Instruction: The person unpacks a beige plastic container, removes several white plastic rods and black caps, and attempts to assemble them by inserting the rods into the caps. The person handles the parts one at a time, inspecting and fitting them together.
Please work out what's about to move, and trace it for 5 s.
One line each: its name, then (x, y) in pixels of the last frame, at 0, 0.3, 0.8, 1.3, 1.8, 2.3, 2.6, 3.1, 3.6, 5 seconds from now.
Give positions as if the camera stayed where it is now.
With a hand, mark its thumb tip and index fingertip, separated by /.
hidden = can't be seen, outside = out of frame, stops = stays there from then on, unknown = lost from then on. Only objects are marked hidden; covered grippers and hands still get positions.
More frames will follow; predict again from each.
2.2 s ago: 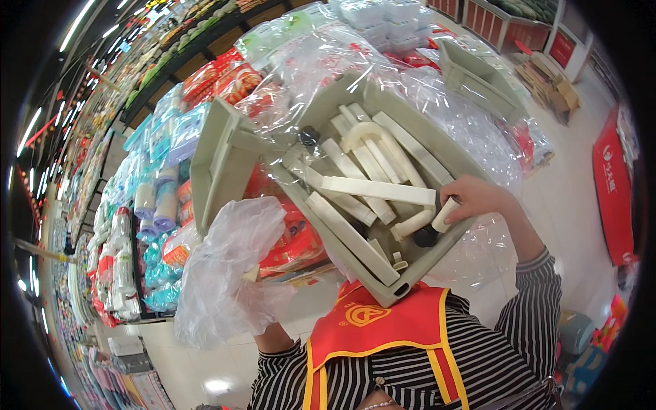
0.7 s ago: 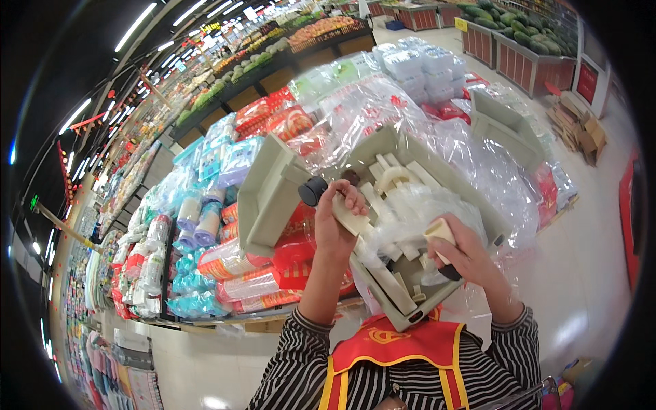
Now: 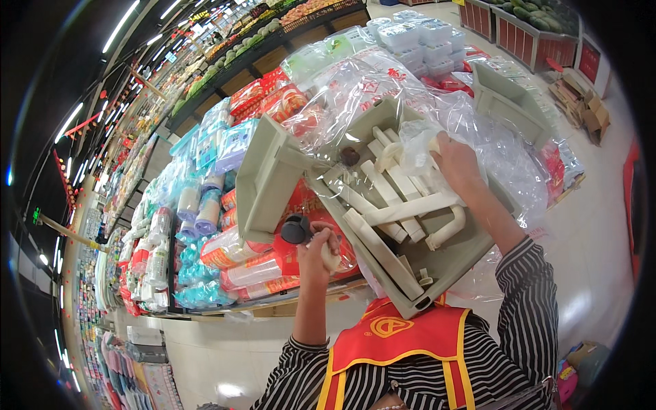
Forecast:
translucent plastic bag: (420, 148) (425, 155) (425, 159) (429, 156) (430, 157) (431, 157) (427, 159) (421, 163) stops
black caster wheel with cream socket: (436, 150) (435, 155) (431, 160) (431, 161) (430, 162) (430, 164) (428, 165) (413, 179) (429, 188) hidden
black caster wheel with cream socket: (310, 239) (349, 247) (433, 260) (425, 261) stops
small beige plastic tray: (269, 177) (269, 177) (269, 177) (269, 177) (269, 177) (269, 177) (269, 177) (269, 177) (269, 177) (241, 186)
white plastic rod: (364, 207) (364, 207) (364, 207) (364, 207) (364, 207) (364, 207) (355, 210) (358, 213) (350, 216) (432, 173)
left hand: (326, 231)/(328, 229) (368, 253)/(367, 243) (418, 268)/(428, 249) (423, 267)/(421, 245) (404, 246)/(407, 236) (404, 243)/(404, 240) (402, 246)/(403, 243) (399, 243)/(403, 233) (399, 248)/(407, 233) (232, 188)/(235, 187)
right hand: (433, 158)/(441, 145) (432, 162)/(437, 145) (431, 166)/(434, 151) (433, 167)/(437, 149) (432, 168)/(435, 146) (432, 169)/(434, 147) (432, 168)/(434, 147) (415, 175)/(411, 164) (401, 227)/(377, 215) (467, 164)/(466, 149)

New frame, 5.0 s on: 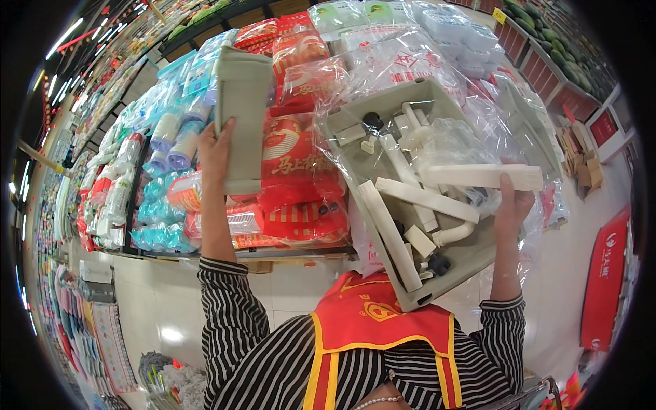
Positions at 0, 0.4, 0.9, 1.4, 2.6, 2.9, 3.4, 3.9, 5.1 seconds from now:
small beige plastic tray: (243, 120) (190, 132) (145, 224) (161, 317) (233, 371) (237, 371) (246, 369) stops
white plastic rod: (482, 176) (502, 181) (513, 186) (536, 228) (247, 364) (255, 363) (268, 360) (269, 358) (301, 299)
left hand: (231, 120)/(233, 120) (157, 150)/(167, 146) (111, 270)/(116, 259) (145, 350)/(147, 340) (224, 390)/(224, 381) (233, 389)/(231, 379) (244, 385)/(242, 374) (248, 379)/(248, 366) (242, 373)/(242, 361)
right hand: (502, 177)/(505, 163) (525, 180)/(515, 165) (538, 196)/(524, 161) (560, 237)/(538, 213) (247, 380)/(256, 363) (255, 378)/(267, 361) (268, 372)/(281, 357) (268, 366)/(277, 356) (327, 282)/(323, 282)

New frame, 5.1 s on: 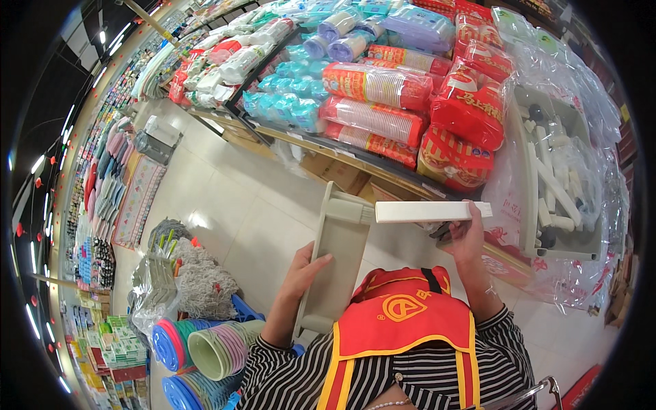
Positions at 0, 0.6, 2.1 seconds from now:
small beige plastic tray: (334, 258) (333, 255) (350, 253)
white plastic rod: (432, 211) (430, 215) (418, 265)
right hand: (473, 202)/(465, 202) (470, 211)/(464, 206) (423, 284)/(428, 267)

